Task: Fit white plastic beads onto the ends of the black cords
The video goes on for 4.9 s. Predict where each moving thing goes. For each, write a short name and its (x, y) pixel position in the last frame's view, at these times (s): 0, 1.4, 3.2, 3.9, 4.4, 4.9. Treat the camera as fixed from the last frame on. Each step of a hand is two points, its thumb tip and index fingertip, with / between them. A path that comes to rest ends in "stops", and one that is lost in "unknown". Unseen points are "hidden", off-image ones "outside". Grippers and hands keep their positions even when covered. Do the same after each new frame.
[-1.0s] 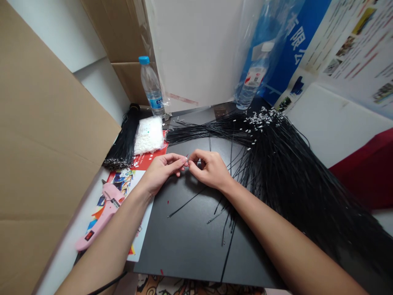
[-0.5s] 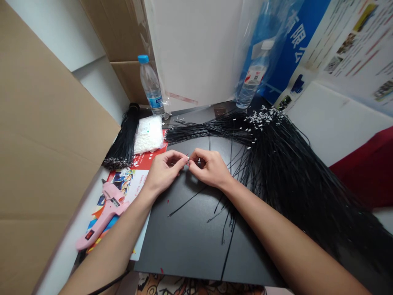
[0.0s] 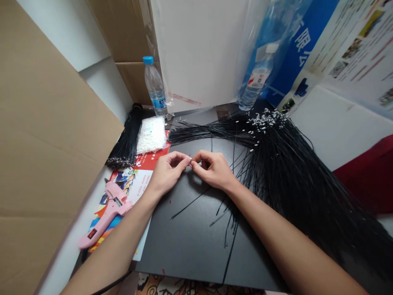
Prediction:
left hand: (192, 159)/(190, 162) (190, 161)/(188, 165) (163, 151)/(161, 144) (158, 153)/(159, 142) (188, 164)/(190, 166) (157, 155)/(158, 152)
right hand: (193, 163)/(193, 168) (191, 163)/(191, 164) (262, 108)/(270, 108) (186, 137)/(183, 138) (183, 135)/(182, 136) (184, 133)/(182, 134)

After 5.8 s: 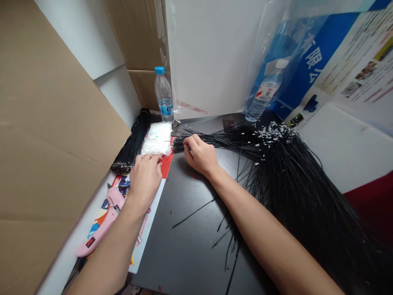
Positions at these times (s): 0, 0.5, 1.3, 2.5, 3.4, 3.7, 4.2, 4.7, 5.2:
thin black cord: hidden (187, 90) (193, 172) (201, 173) stops
small white plastic bead: hidden hidden (177, 161) (188, 168) (187, 165) (190, 167) stops
left hand: (159, 162)/(162, 161) (159, 159)/(162, 161) (167, 164)/(172, 162) (185, 168)/(189, 166) (185, 166)/(188, 165) (190, 167)/(190, 167) (190, 167)/(190, 168) (191, 167)/(188, 165) (187, 169)/(190, 161)
right hand: (186, 144)/(185, 145) (199, 102)/(187, 104) (193, 174)/(186, 170) (195, 173)/(189, 171) (196, 171)/(193, 173) stops

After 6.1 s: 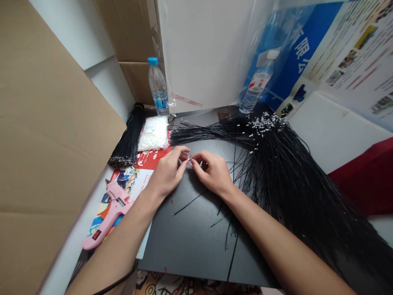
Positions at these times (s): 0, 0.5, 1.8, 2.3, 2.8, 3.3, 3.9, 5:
left hand: (186, 161)/(190, 153) (185, 159)/(188, 155) (187, 161)/(191, 161) stops

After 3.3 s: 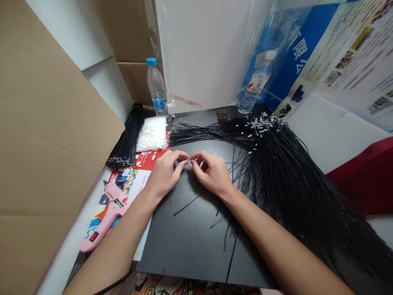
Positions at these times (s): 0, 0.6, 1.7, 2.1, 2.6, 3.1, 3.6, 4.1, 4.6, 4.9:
left hand: (186, 161)/(189, 160) (187, 160)/(190, 159) (186, 160)/(190, 159) (189, 159)/(189, 156) (190, 158)/(190, 159) (190, 159)/(190, 160) (191, 161)/(190, 164) (193, 160)/(191, 165) (194, 161)/(190, 166) (195, 163)/(190, 167)

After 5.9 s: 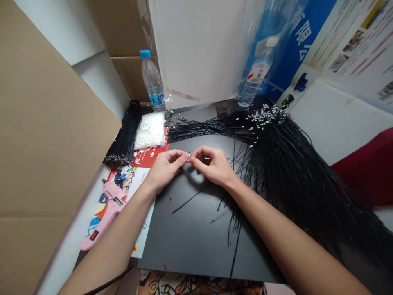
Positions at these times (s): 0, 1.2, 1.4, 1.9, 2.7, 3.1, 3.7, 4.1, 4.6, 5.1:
thin black cord: (201, 160) (201, 158) (201, 159) (202, 159) (200, 159) (200, 160) (209, 145) hidden hidden hidden
right hand: (190, 161)/(191, 162) (187, 158)/(190, 163) (189, 158)/(190, 161) (190, 160)/(192, 163) (193, 159)/(190, 159) (193, 159)/(191, 162) (209, 145)/(210, 148) (309, 108)/(302, 108) (200, 118)/(199, 117) (191, 119)/(189, 120)

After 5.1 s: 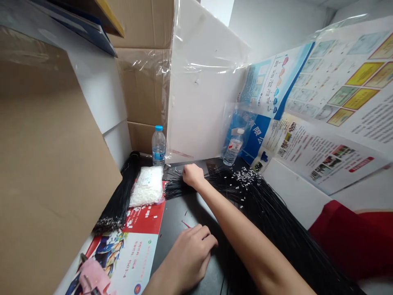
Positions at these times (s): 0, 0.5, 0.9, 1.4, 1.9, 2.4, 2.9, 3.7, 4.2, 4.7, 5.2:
thin black cord: (181, 173) (194, 145) (191, 184) (200, 225) (202, 225) (204, 227) (201, 227) (200, 229) stops
small white plastic bead: hidden hidden hidden (186, 219) (193, 226) (193, 225) (196, 226) (195, 227) stops
left hand: (205, 247)/(216, 249) (181, 221)/(189, 216) (151, 216)/(155, 212) (185, 221)/(186, 219) (193, 229)/(192, 225) (194, 226)/(193, 223) (200, 230)/(196, 226) stops
right hand: (187, 175)/(184, 175) (198, 151)/(193, 149) (202, 190)/(196, 191) (204, 229)/(194, 227) (198, 227)/(194, 229) (200, 228)/(195, 229) (199, 228)/(197, 228) (198, 229)/(196, 236) (196, 230)/(195, 237) (197, 231)/(197, 233) (197, 232)/(198, 233)

